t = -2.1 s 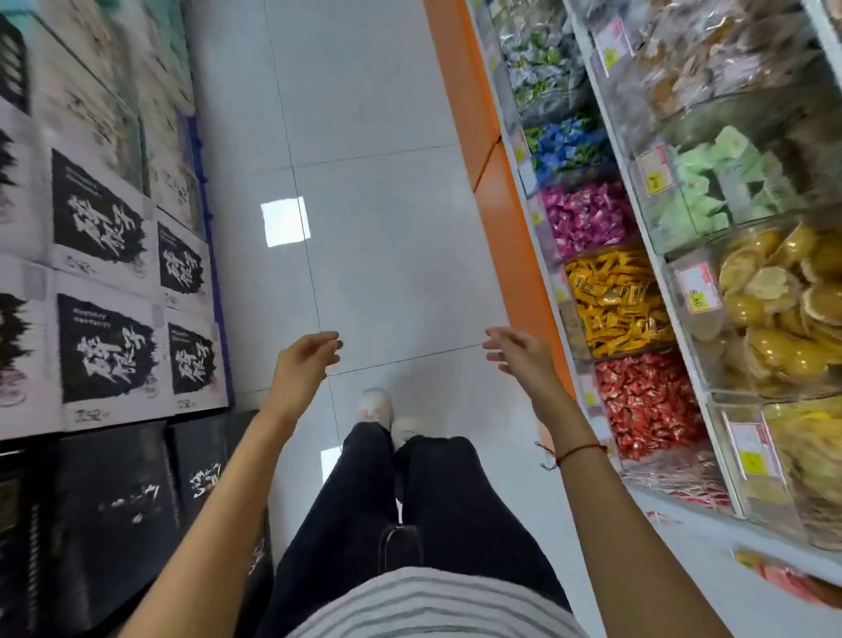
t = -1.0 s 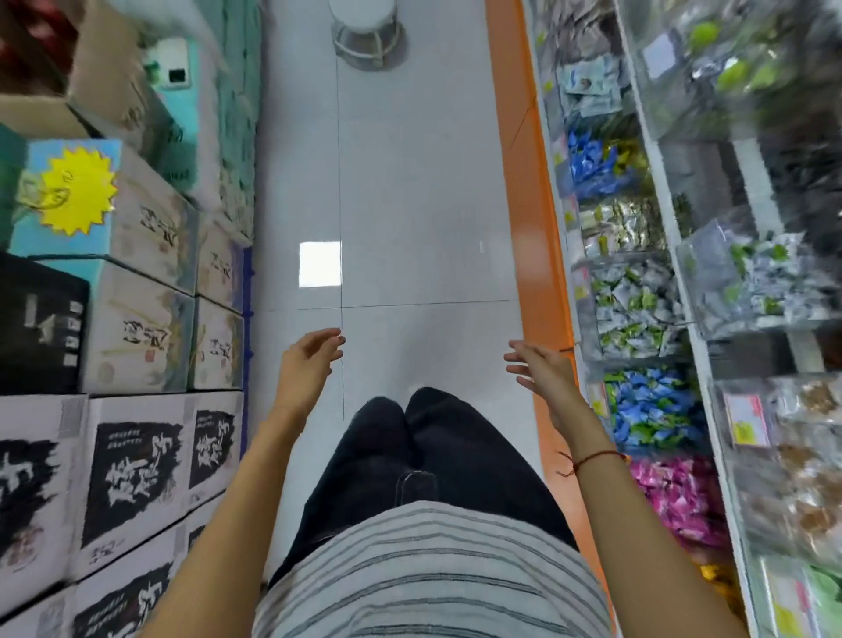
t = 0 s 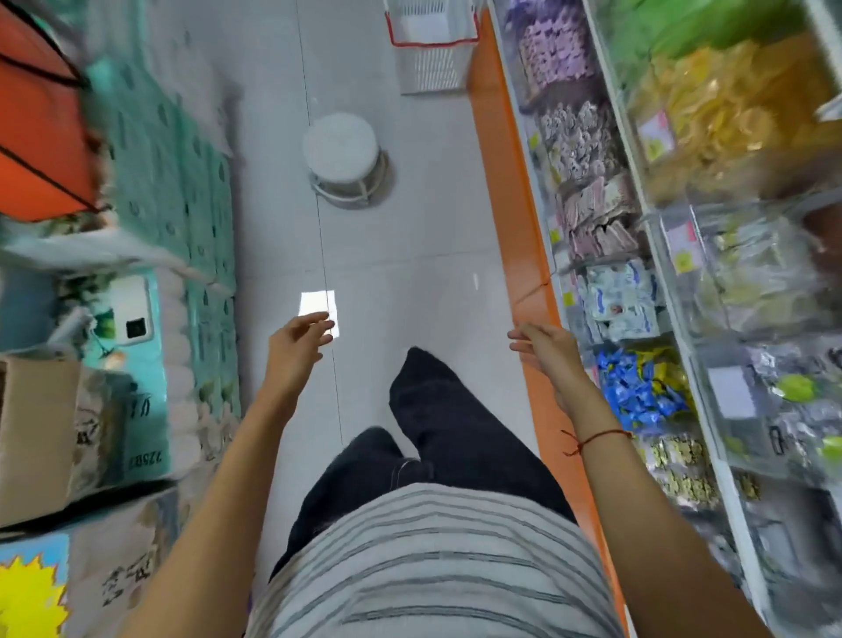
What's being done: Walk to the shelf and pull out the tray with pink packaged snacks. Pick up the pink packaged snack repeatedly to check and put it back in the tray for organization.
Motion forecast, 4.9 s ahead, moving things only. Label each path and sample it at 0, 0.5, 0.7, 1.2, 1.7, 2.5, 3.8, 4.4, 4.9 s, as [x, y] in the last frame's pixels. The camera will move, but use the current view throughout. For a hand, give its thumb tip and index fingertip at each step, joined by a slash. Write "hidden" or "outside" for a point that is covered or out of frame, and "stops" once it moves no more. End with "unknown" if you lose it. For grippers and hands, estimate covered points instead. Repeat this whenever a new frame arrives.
clear plastic tray of pink snacks: [555, 55] [555, 55] [555, 55] [555, 55] [555, 55] [546, 66] [535, 84] [530, 74] [535, 90]
left hand: [323, 323]/[329, 315] [320, 129]/[325, 130] [338, 25]/[342, 27] outside outside [530, 30]/[538, 32] [520, 33]/[534, 27] [523, 17]/[535, 19] [529, 22]/[550, 28]
right hand: [521, 326]/[511, 323] [482, 119]/[476, 122] [495, 60]/[489, 61] outside [536, 63]/[553, 82] [549, 91]/[559, 95] [541, 90]/[548, 95] [550, 53]/[564, 49] [592, 44]/[595, 51]

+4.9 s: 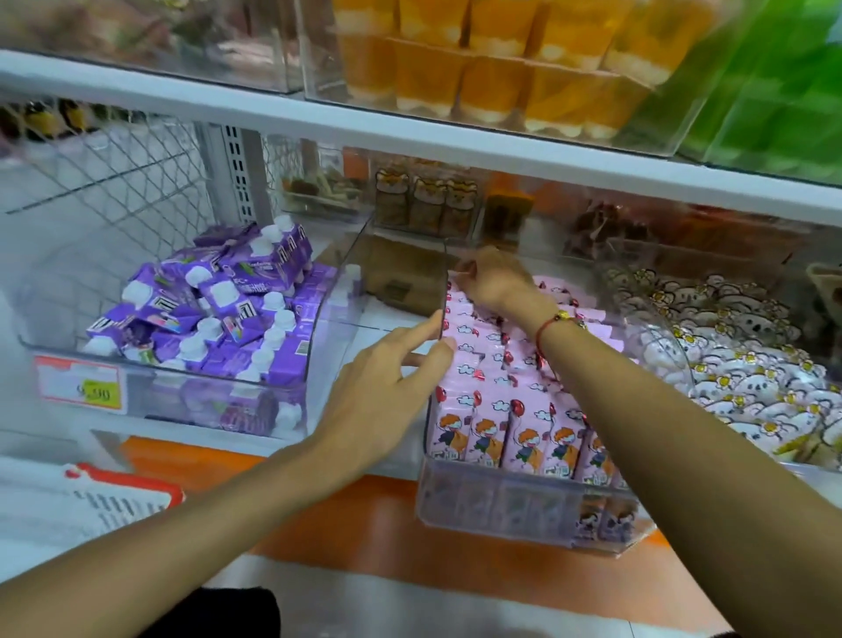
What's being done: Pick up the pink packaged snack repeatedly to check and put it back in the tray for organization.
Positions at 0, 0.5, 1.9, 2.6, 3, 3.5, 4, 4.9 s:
pink wrapped snack bar: [459, 284] [512, 232] [556, 328] [570, 329] [568, 327] [511, 276] [538, 306] [448, 228]
left hand: [455, 339]/[463, 304] [445, 300]/[430, 266] [581, 389]/[562, 320] [609, 358]/[579, 316] [574, 337]/[571, 312] [531, 318]/[503, 271] [525, 328]/[521, 245] [455, 233]/[446, 191]
right hand: [456, 272]/[456, 278] [547, 213]/[549, 216] [570, 315]/[549, 303] [589, 310]/[562, 299] [587, 310]/[569, 291] [551, 342]/[571, 251] [581, 308]/[549, 302] [468, 291]/[454, 271]

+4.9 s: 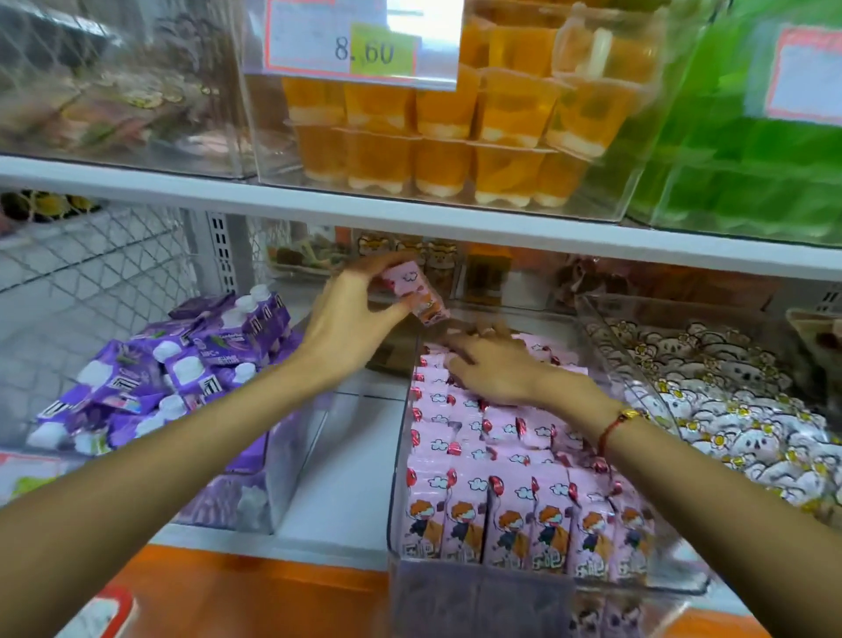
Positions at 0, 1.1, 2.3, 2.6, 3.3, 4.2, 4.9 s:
pink wrapped snack bar: hidden [432, 349] [550, 430] [538, 399] [535, 403] [500, 359] [520, 372]
left hand: [422, 297]/[412, 256] [421, 392]/[426, 357] [560, 480]/[552, 417] [533, 442]/[533, 382] [545, 430]/[530, 372] [513, 394]/[482, 351] [499, 373]/[475, 340]
right hand: [444, 353]/[430, 332] [435, 336]/[431, 340] [601, 368]/[587, 371] [593, 358]/[546, 351] [547, 383]/[534, 361] [520, 435]/[536, 332] [572, 373]/[560, 366]

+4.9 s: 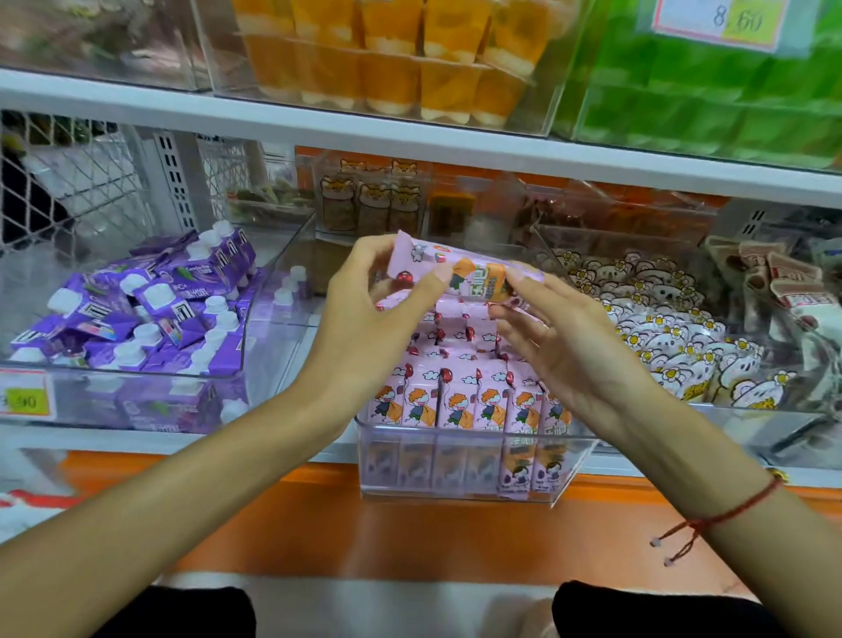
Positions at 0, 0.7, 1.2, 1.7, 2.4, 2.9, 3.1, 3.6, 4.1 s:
pink wrapped snack bar: [463, 274] [358, 217] [395, 237] [400, 264] hidden hidden hidden hidden hidden
pink wrapped snack bar: hidden hidden hidden hidden [398, 293] [446, 235] [474, 297] [478, 302] [479, 306]
left hand: [444, 271]/[425, 247] [356, 222]/[333, 193] [402, 238]/[394, 204] [401, 256]/[398, 231] [376, 311]/[380, 293] [399, 277]/[397, 236] [480, 330]/[470, 266] [481, 337]/[475, 281] [489, 336]/[474, 284]
right hand: [507, 274]/[498, 269] [410, 271]/[399, 268] [408, 288]/[398, 276] [417, 278]/[405, 279] [387, 285]/[398, 289] [500, 196]/[500, 202] [516, 248]/[506, 258] [521, 253]/[492, 267] [489, 278]/[495, 258]

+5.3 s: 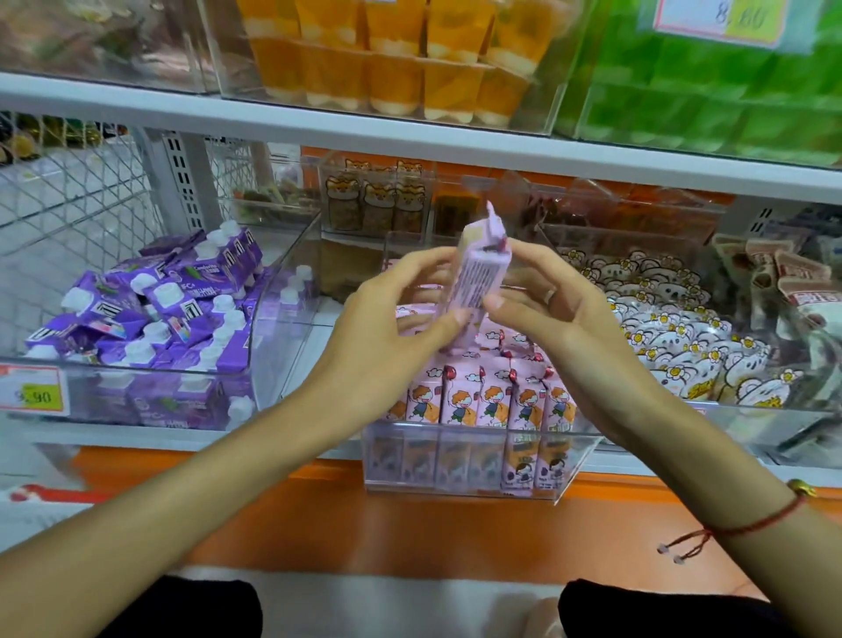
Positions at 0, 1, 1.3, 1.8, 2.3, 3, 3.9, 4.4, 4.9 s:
pink wrapped snack bar: [476, 276] [471, 283] [408, 219] [389, 236] [403, 269] hidden hidden hidden hidden
pink wrapped snack bar: hidden hidden hidden hidden hidden [394, 302] [476, 286] [475, 301] [477, 298]
left hand: [471, 312]/[474, 251] [435, 316]/[443, 229] [387, 237]/[376, 196] [396, 243]/[383, 203] [412, 267]/[409, 246] [379, 323]/[384, 289] [493, 310]/[479, 260] [482, 334]/[466, 281] [486, 337]/[470, 273]
right hand: [479, 299]/[477, 249] [514, 266]/[490, 278] [496, 244]/[474, 262] [402, 302]/[401, 284] [405, 303]/[399, 283] [398, 294]/[399, 295] [514, 243]/[505, 248] [514, 255]/[491, 260] [470, 291]/[483, 275]

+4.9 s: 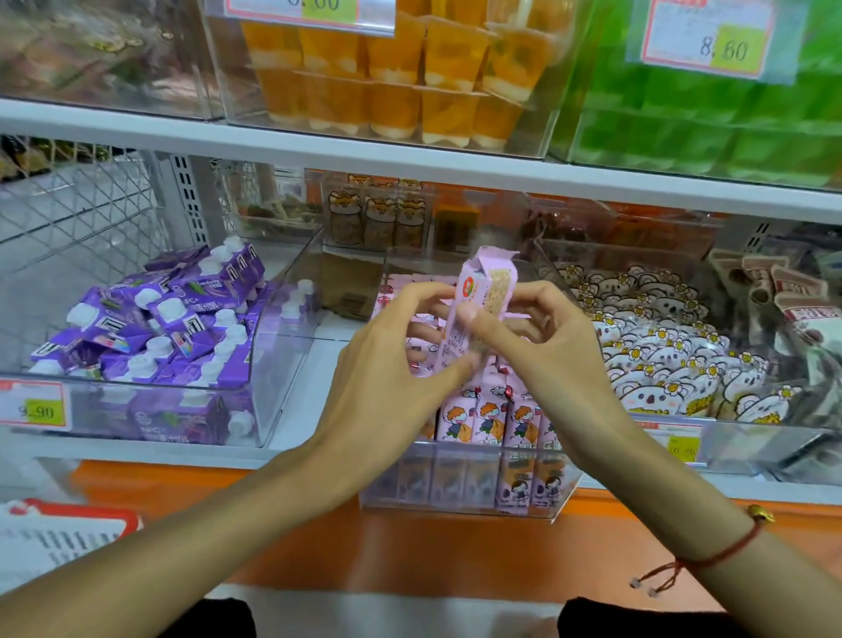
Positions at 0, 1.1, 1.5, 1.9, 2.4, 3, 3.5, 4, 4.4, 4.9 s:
pink wrapped snack bar: [474, 316] [463, 298] [461, 298] [460, 277] [373, 245] [398, 294] hidden hidden hidden hidden
pink wrapped snack bar: hidden hidden hidden hidden hidden hidden hidden hidden [380, 338] [464, 291]
left hand: [482, 354]/[466, 291] [452, 305]/[471, 299] [450, 302]/[473, 295] [457, 297]/[443, 250] [379, 255]/[368, 206] [400, 292]/[407, 264] [374, 327]/[375, 311] [364, 323]/[371, 313] [350, 330]/[365, 318] [442, 278]/[435, 245]
right hand: [467, 309]/[480, 292] [498, 294]/[468, 280] [476, 318]/[469, 285] [475, 334]/[480, 285] [429, 320]/[421, 287] [415, 327]/[399, 309] [571, 329]/[574, 334] [455, 306]/[449, 286] [380, 327]/[385, 331] [501, 247]/[493, 247]

